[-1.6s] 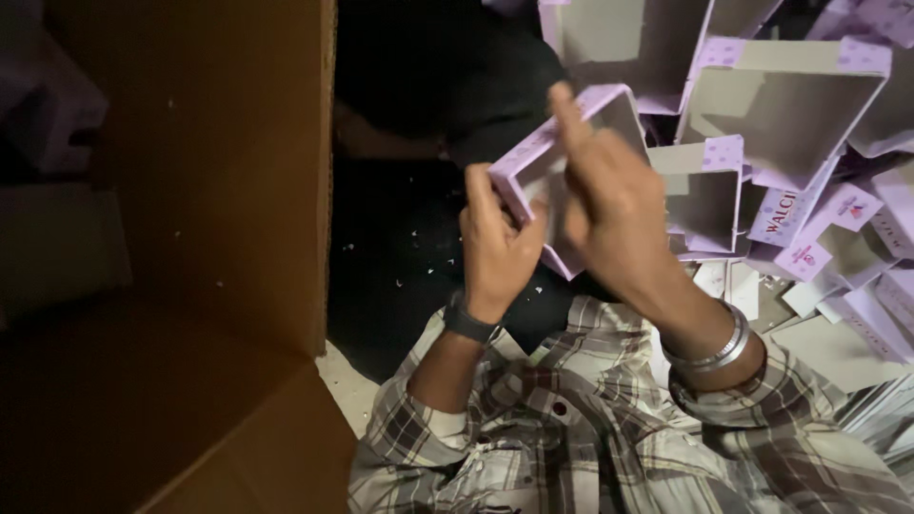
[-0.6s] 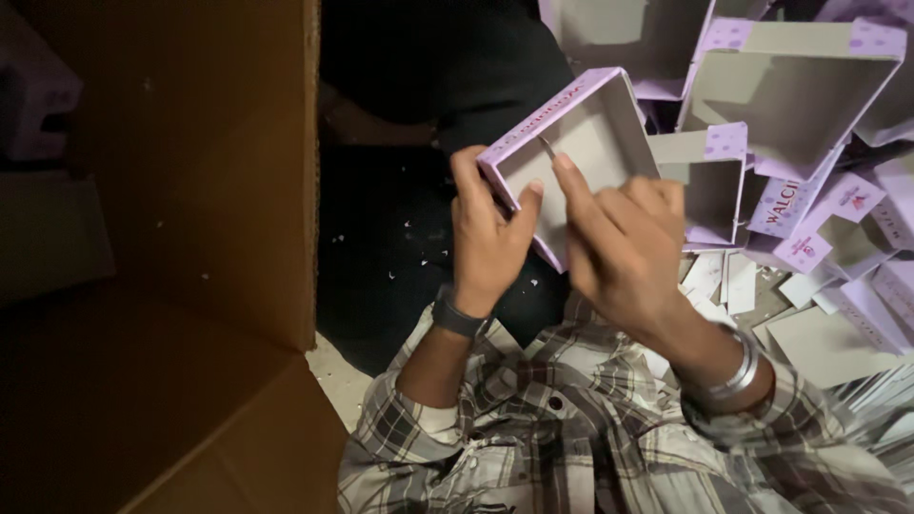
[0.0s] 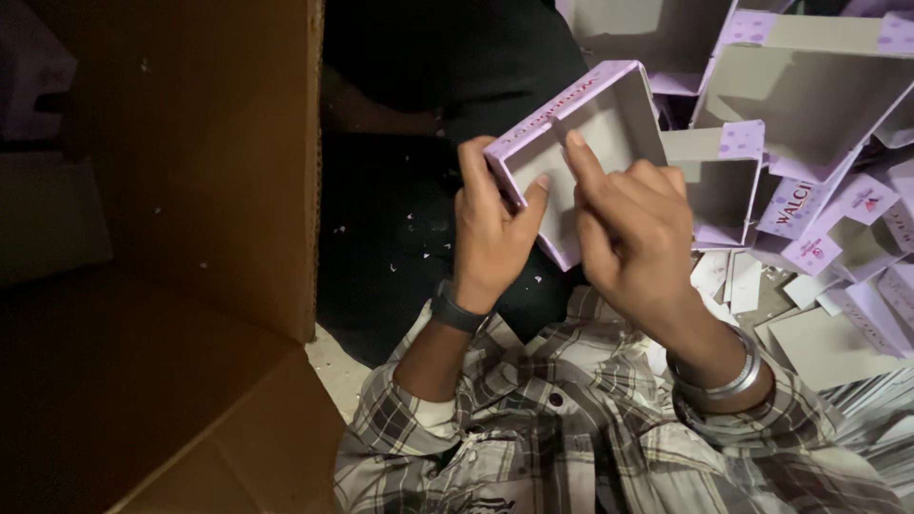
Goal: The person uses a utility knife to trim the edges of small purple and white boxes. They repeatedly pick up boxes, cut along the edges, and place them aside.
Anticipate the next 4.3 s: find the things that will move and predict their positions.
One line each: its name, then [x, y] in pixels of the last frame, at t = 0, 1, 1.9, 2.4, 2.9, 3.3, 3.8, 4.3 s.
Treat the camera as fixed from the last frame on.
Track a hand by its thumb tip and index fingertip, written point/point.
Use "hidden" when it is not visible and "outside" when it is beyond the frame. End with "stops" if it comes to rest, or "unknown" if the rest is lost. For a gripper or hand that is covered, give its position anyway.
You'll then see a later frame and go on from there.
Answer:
white utility knife: [567, 140] [558, 133] outside outside [678, 171] [664, 178] [698, 125] [682, 143]
small purple and white box: [580, 154] [579, 152] [692, 122] hidden hidden hidden hidden hidden
small purple and white box: hidden hidden hidden hidden hidden [49, 59] [554, 214] [528, 86]
left hand: [545, 178]/[507, 147] [540, 173]/[502, 139] [537, 173]/[535, 124] outside outside outside [520, 147]/[531, 46] [498, 128]/[493, 101]
right hand: [589, 206]/[573, 138] [575, 204]/[563, 131] [848, 56]/[824, 41] outside [640, 188]/[627, 170] [629, 197]/[620, 177] [666, 164]/[671, 75] [681, 146]/[679, 98]

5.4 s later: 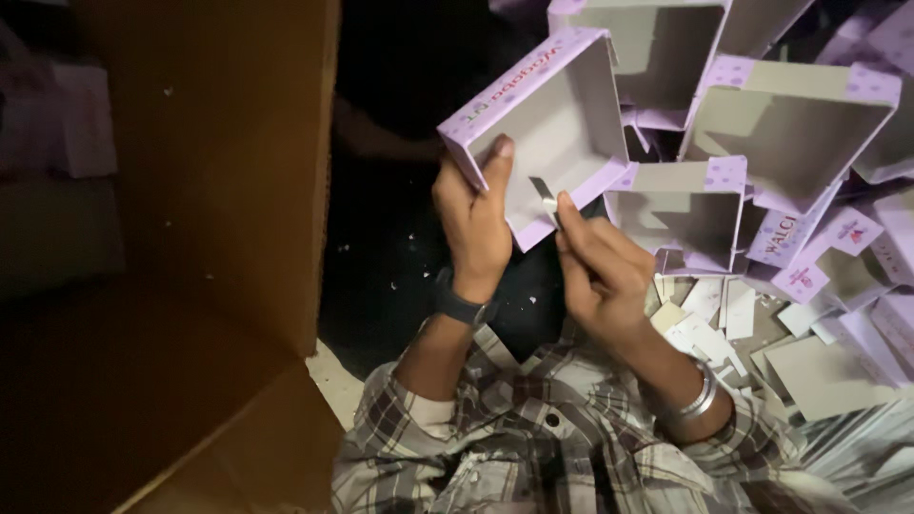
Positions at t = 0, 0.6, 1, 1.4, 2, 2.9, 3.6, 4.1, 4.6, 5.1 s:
white utility knife: [554, 214] [579, 253] [570, 244] [576, 259] [574, 239] [579, 263] [552, 127] [542, 144] [560, 196] [563, 194]
small purple and white box: [543, 137] [542, 141] [539, 145] [535, 146] [541, 147] [545, 150] [550, 198] [553, 188] [569, 185] [570, 187]
left hand: [503, 142]/[500, 132] [500, 146]/[509, 157] [498, 148]/[505, 141] [495, 146]/[507, 151] [500, 148]/[506, 153] [504, 147]/[506, 133] [531, 209]/[523, 182] [535, 197]/[521, 186] [539, 188]/[523, 178] [540, 189]/[524, 180]
right hand: [565, 234]/[564, 195] [586, 281]/[586, 241] [586, 286]/[575, 241] [593, 299]/[579, 252] [587, 284]/[582, 240] [590, 286]/[593, 238] [567, 193]/[546, 127] [569, 198]/[553, 130] [577, 245]/[571, 189] [576, 243]/[572, 191]

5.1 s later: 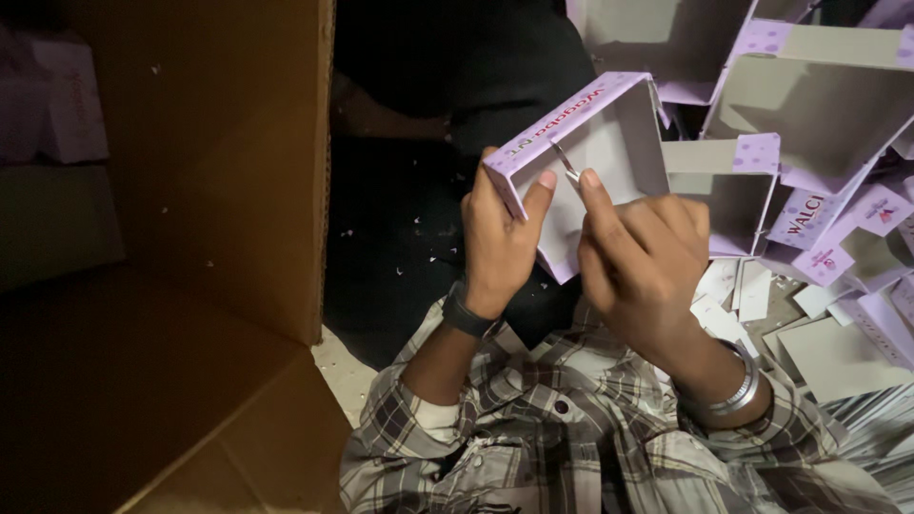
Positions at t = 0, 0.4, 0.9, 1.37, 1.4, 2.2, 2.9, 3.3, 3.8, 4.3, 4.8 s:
white utility knife: [574, 177] [572, 177] [585, 182] [573, 157] [574, 162] [600, 158] [742, 97] hidden [683, 183] [748, 120] [687, 144]
small purple and white box: [581, 168] [580, 169] [580, 170] [578, 165] [579, 165] [580, 168] [642, 208] hidden hidden hidden hidden
small purple and white box: hidden hidden hidden hidden hidden hidden hidden hidden hidden [615, 126] [565, 127]
left hand: [549, 172]/[531, 162] [550, 173]/[533, 161] [548, 174]/[531, 155] [548, 172]/[531, 161] [548, 172]/[531, 161] [554, 163]/[537, 139] [568, 186]/[582, 154] [488, 119]/[523, 96] [217, 2]/outside [500, 198]/[520, 193] [522, 162]/[497, 111]
right hand: [587, 229]/[585, 175] [581, 230]/[579, 172] [597, 230]/[596, 170] [588, 221]/[588, 154] [588, 221]/[589, 155] [623, 194]/[608, 128] [797, 112]/[732, 74] unknown

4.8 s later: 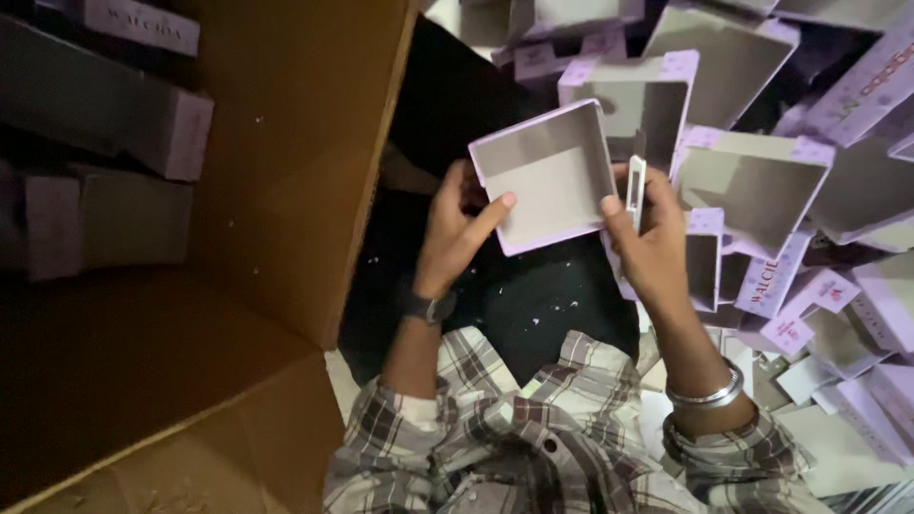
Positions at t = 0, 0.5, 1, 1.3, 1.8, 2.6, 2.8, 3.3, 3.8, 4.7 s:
white utility knife: [636, 193] [546, 257] [565, 231] [576, 271] [571, 275] [572, 283] [575, 287] [572, 274] [628, 270] [550, 153]
small purple and white box: [546, 177] [551, 186] [552, 181] [550, 182] [555, 188] [550, 193] [551, 195] [554, 193] [564, 192] [570, 211]
left hand: [512, 200]/[496, 164] [512, 175]/[500, 171] [516, 182]/[490, 163] [506, 181]/[494, 170] [514, 184]/[501, 170] [509, 188]/[497, 175] [511, 186]/[496, 171] [518, 181]/[504, 172] [520, 189]/[511, 171] [538, 230]/[520, 205]
right hand: [605, 200]/[609, 181] [560, 276]/[554, 229] [579, 272]/[568, 223] [587, 307]/[583, 253] [584, 317]/[574, 266] [584, 319]/[580, 267] [586, 318]/[580, 267] [581, 323]/[576, 263] [642, 299]/[629, 242] [578, 211]/[562, 139]

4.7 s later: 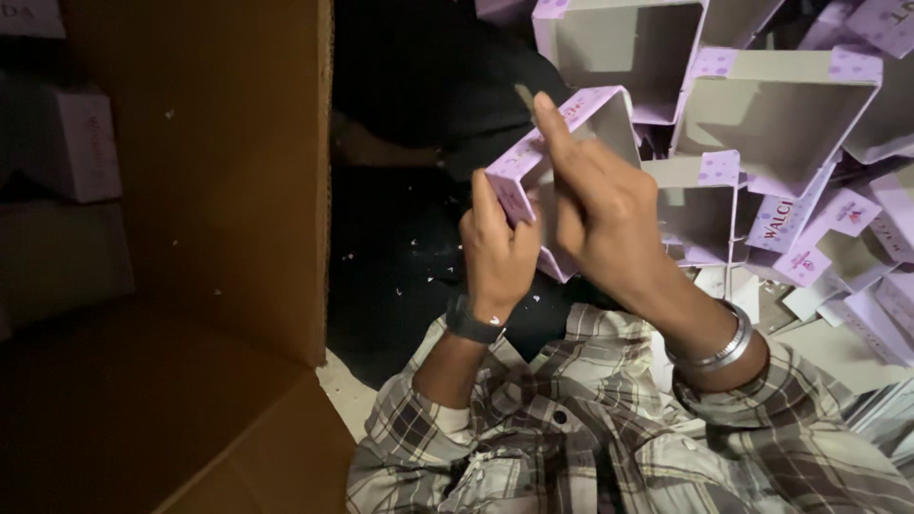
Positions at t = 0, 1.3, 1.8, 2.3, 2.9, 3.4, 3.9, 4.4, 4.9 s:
white utility knife: [536, 114] [554, 174] [554, 168] [573, 179] [614, 144] [628, 134] [641, 125] [652, 117] [642, 125]
small purple and white box: [560, 174] [564, 178] [567, 178] [567, 183] [566, 231] outside hidden hidden hidden
small purple and white box: hidden hidden hidden hidden hidden hidden hidden [277, 102] [514, 182]
left hand: [527, 200]/[504, 174] [525, 183]/[506, 176] [527, 187]/[504, 176] [530, 186]/[512, 176] [523, 226]/[520, 250] [443, 173]/[474, 154] [274, 54]/[257, 64] [303, 60]/[282, 57] [491, 147]/[510, 125]
right hand: [572, 178]/[549, 98] [576, 220]/[560, 158] [571, 219]/[557, 153] [579, 196]/[557, 142] [606, 170]/[594, 139] [621, 190]/[608, 164] [720, 112]/[714, 107] [605, 148]/[609, 144] unknown

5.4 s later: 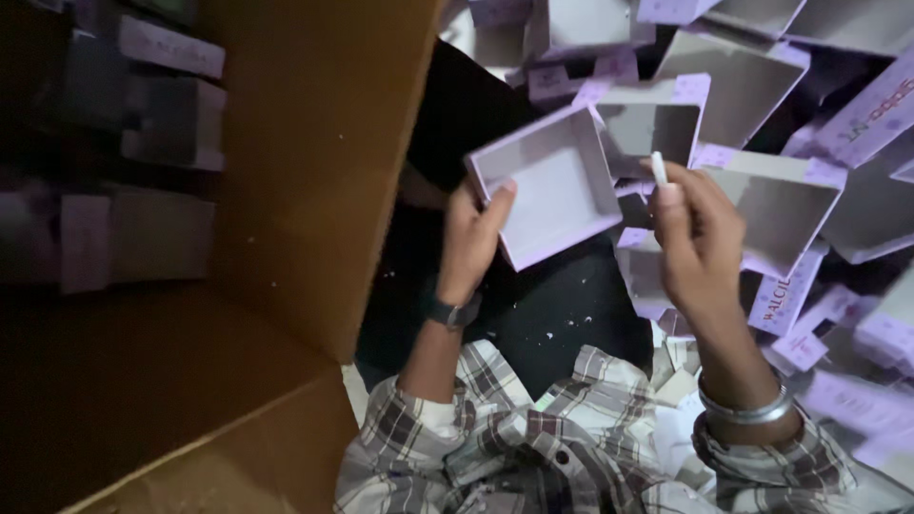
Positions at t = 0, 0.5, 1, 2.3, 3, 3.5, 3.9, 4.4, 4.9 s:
white utility knife: [660, 174] [548, 247] [560, 239] [595, 288] [591, 288] [585, 275] [586, 277] [592, 286] [685, 316]
small purple and white box: [546, 186] [550, 175] [554, 180] [562, 191] [561, 194] [562, 195] [564, 192] [568, 191] [564, 200]
right hand: [653, 196]/[646, 176] [572, 263]/[563, 217] [581, 275]/[565, 227] [605, 328]/[596, 279] [601, 317]/[597, 273] [596, 313]/[590, 264] [597, 318]/[589, 267] [604, 310]/[591, 267] [707, 329]/[669, 283]

